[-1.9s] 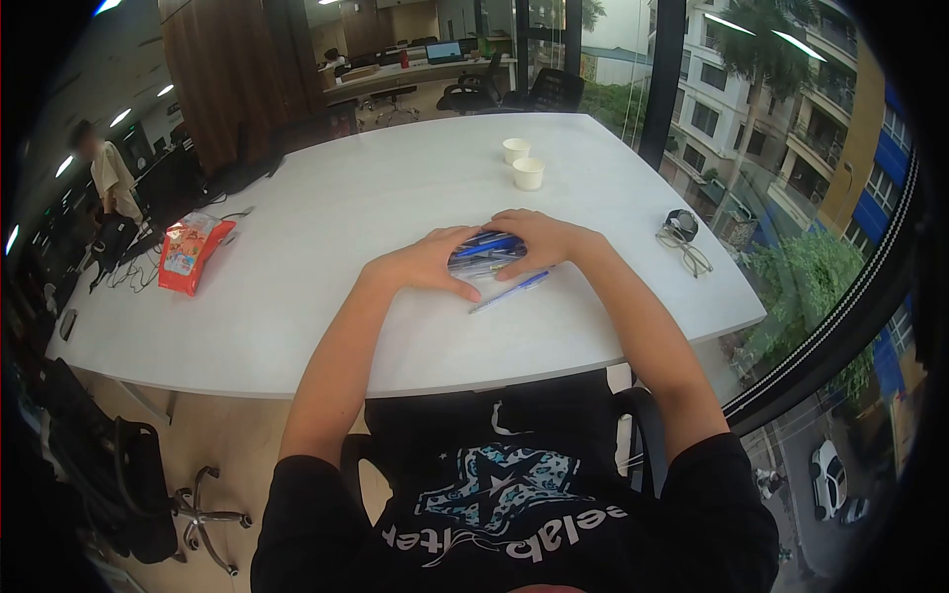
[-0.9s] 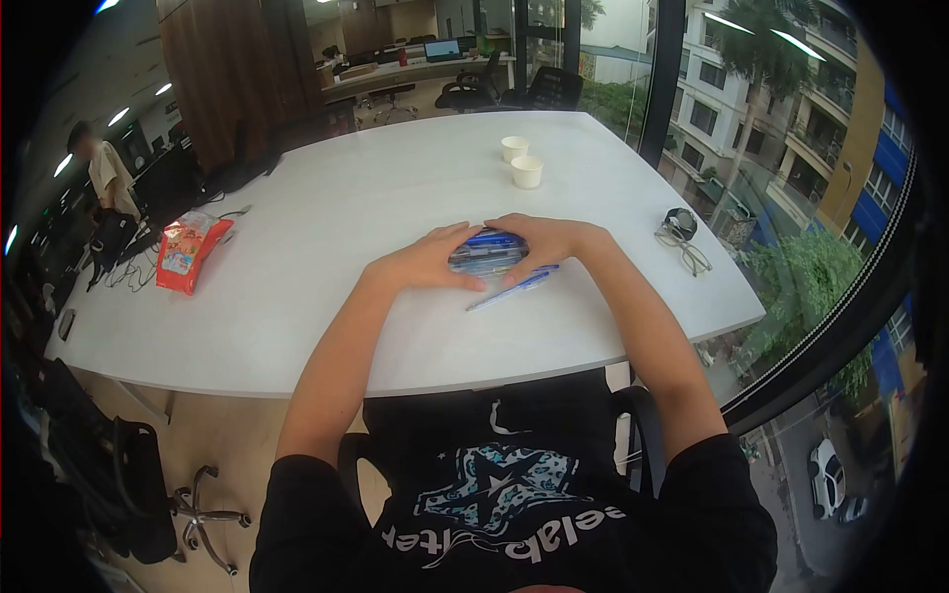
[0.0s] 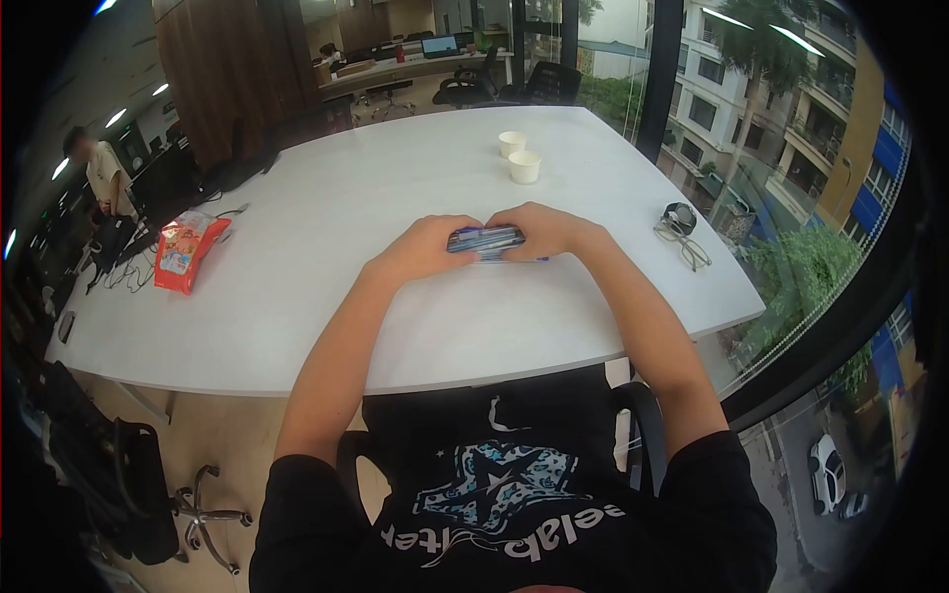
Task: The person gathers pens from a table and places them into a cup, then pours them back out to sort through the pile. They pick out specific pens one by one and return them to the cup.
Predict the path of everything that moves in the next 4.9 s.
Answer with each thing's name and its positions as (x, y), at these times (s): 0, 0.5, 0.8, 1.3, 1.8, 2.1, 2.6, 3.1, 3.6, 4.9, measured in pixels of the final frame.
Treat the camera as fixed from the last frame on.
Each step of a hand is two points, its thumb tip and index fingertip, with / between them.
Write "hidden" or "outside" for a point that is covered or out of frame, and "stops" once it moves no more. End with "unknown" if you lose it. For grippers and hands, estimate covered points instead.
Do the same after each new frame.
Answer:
left hand: (475, 265)/(479, 234) (478, 282)/(475, 229) (470, 270)/(478, 236) (469, 278)/(463, 225) (470, 261)/(470, 232) (474, 277)/(473, 226) (470, 263)/(471, 231) (470, 276)/(471, 220) (469, 274)/(468, 215) (464, 270)/(468, 232)
right hand: (510, 265)/(496, 241) (502, 280)/(487, 236) (507, 259)/(490, 235) (509, 275)/(496, 222) (502, 254)/(487, 229) (501, 276)/(483, 221) (497, 256)/(483, 223) (500, 271)/(484, 221) (493, 264)/(477, 216) (498, 267)/(478, 239)

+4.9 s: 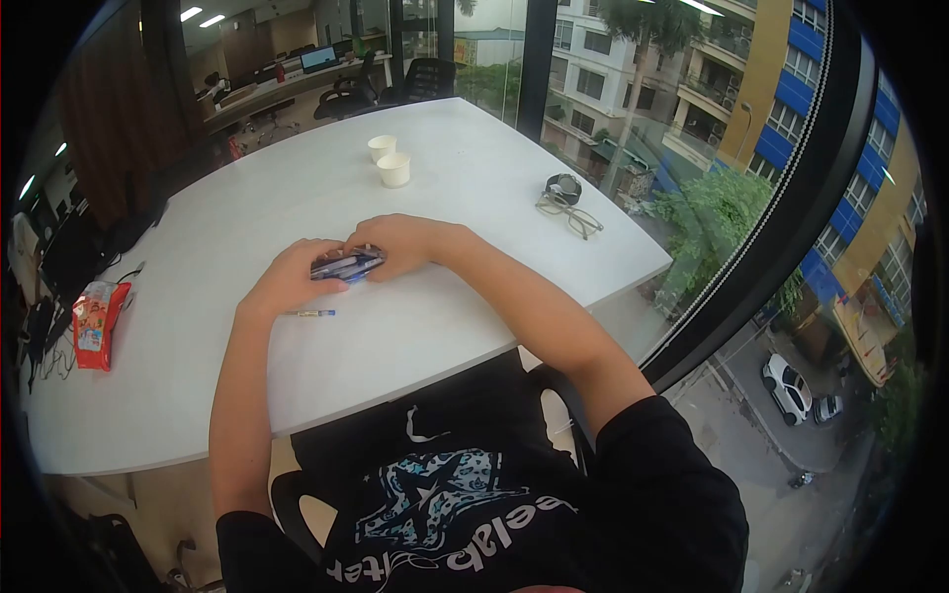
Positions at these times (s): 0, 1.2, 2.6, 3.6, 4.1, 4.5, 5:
right hand: (375, 280)/(351, 255) (370, 277)/(352, 237) (376, 272)/(356, 252) (379, 267)/(351, 238) (372, 269)/(362, 235) (372, 262)/(352, 233) (371, 269)/(352, 238)

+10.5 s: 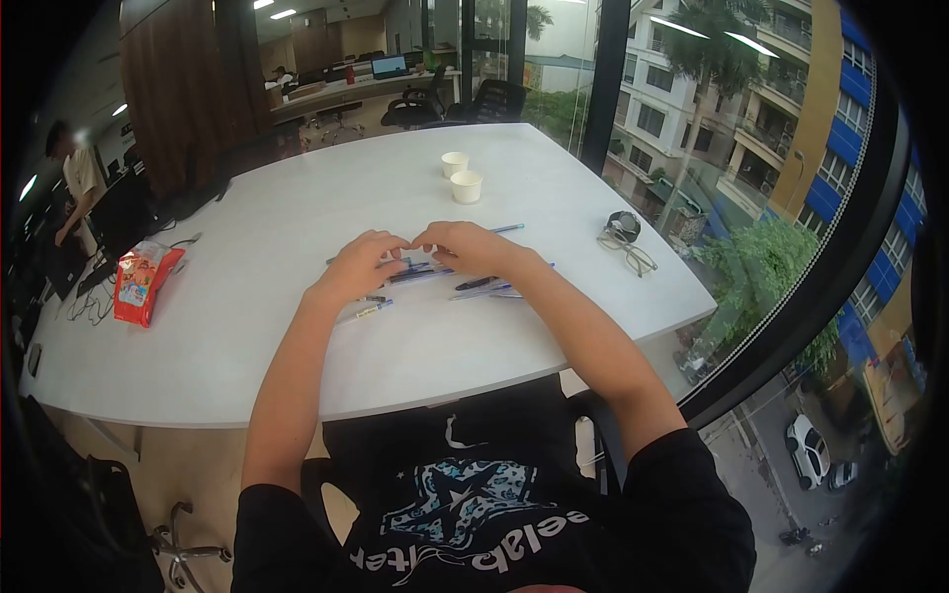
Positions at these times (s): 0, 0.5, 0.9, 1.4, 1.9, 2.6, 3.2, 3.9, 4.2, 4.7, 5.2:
bunch of pens: (418, 268) (431, 270) (436, 275) (415, 272) (419, 265) (405, 263) (392, 265) (407, 272) (409, 269) (414, 272) (398, 276)
left hand: (407, 275)/(408, 252) (349, 258)/(350, 248) (378, 266)/(378, 247) (355, 264)/(352, 261) (367, 246)/(362, 249) (387, 250)/(386, 250) (395, 298)/(370, 252) (415, 315)/(377, 254) (403, 301)/(365, 260) (403, 248)/(391, 240) (423, 204)/(417, 232)
right hand: (434, 271)/(418, 252) (502, 241)/(500, 223) (485, 234)/(479, 232) (475, 247)/(474, 250) (466, 230)/(476, 231) (420, 251)/(435, 221) (410, 231)/(412, 208) (415, 240)/(402, 248) (451, 213)/(450, 214) (432, 218)/(435, 220) (436, 284)/(413, 244)

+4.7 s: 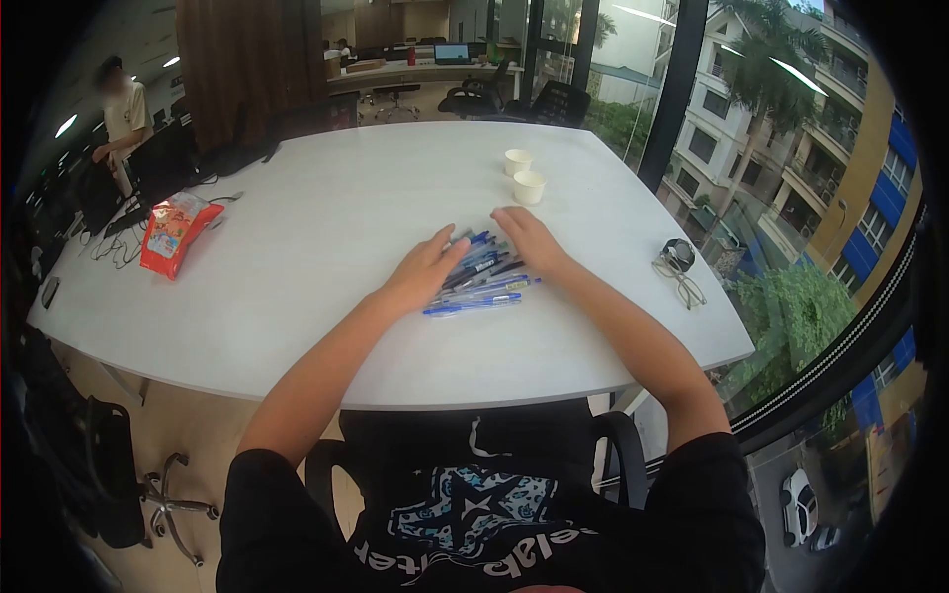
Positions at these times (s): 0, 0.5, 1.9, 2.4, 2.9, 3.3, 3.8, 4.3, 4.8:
bunch of pens: (477, 271) (460, 274) (456, 258) stops
slim black pen: hidden hidden (427, 277) (430, 276) (350, 196) (360, 239) (388, 259) (321, 208) (333, 204)
black gel pen: hidden hidden (473, 276) (473, 276) (473, 276) (473, 276) (433, 271) (356, 209) (343, 217)
left hand: (463, 242)/(448, 230) (489, 199)/(475, 226) (409, 201)/(415, 214) (434, 295)/(426, 278) (334, 159)/(339, 159) (380, 202)/(368, 215) (406, 293)/(392, 280) (338, 168)/(348, 172) (336, 169)/(345, 171)
right hand: (495, 215)/(496, 217) (490, 284)/(473, 239) (549, 218)/(532, 206) (542, 230)/(535, 219) (538, 238)/(532, 227) (534, 236)/(531, 227) (495, 264)/(490, 251) (504, 254)/(500, 241) (505, 253)/(501, 241)

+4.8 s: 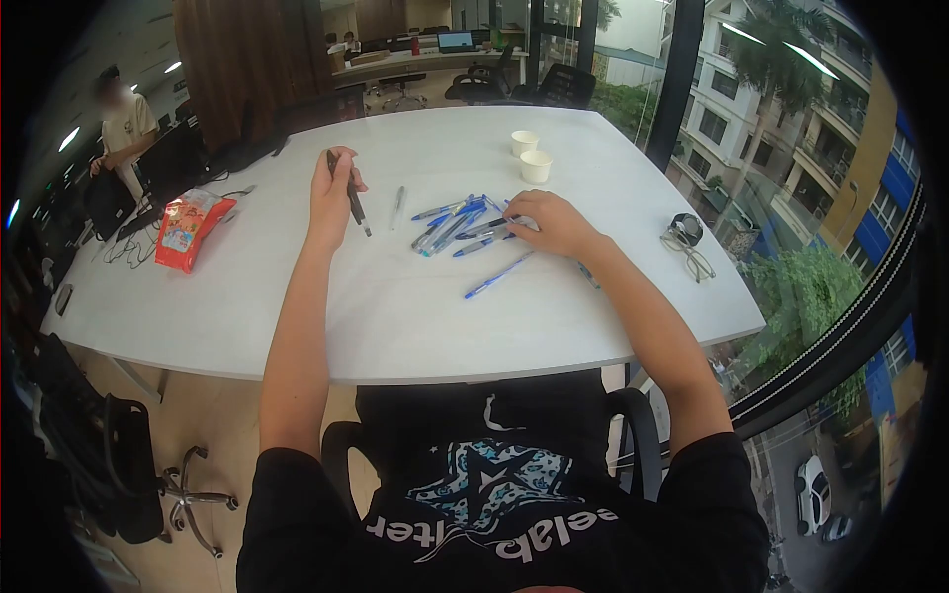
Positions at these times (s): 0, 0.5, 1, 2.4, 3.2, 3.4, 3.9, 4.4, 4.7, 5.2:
slim black pen: (344, 188) (364, 218) (362, 209) (379, 218) (363, 214) (364, 212) (358, 210) (387, 216) (376, 206) (373, 227)
black gel pen: (354, 200) (372, 206) (368, 201) (382, 199) (379, 203) (380, 201) (367, 197) (399, 202) (384, 188) (382, 210)
clear pen with gray cap: (397, 206) (397, 206) (410, 189) (386, 193) (373, 196) (370, 196) (357, 193) (381, 194) (369, 188) (381, 205)
clear pen with black cap: hidden hidden hidden (432, 233) (432, 233) (432, 233) (424, 236) (405, 189) (389, 182) (392, 201)
left hand: (345, 155)/(354, 157) (393, 208)/(393, 198) (385, 213)/(378, 219) (397, 187)/(397, 177) (373, 166)/(386, 158) (369, 166)/(385, 157) (357, 162)/(370, 151) (398, 167)/(411, 152) (399, 174)/(398, 151) (403, 195)/(406, 191)
right hand: (513, 229)/(509, 218) (514, 228)/(511, 218) (514, 231)/(511, 222) (462, 174)/(471, 179) (495, 225)/(502, 224) (481, 229)/(486, 228) (431, 242)/(421, 242) (405, 170)/(410, 167) (462, 171)/(473, 166) (552, 192)/(554, 193)

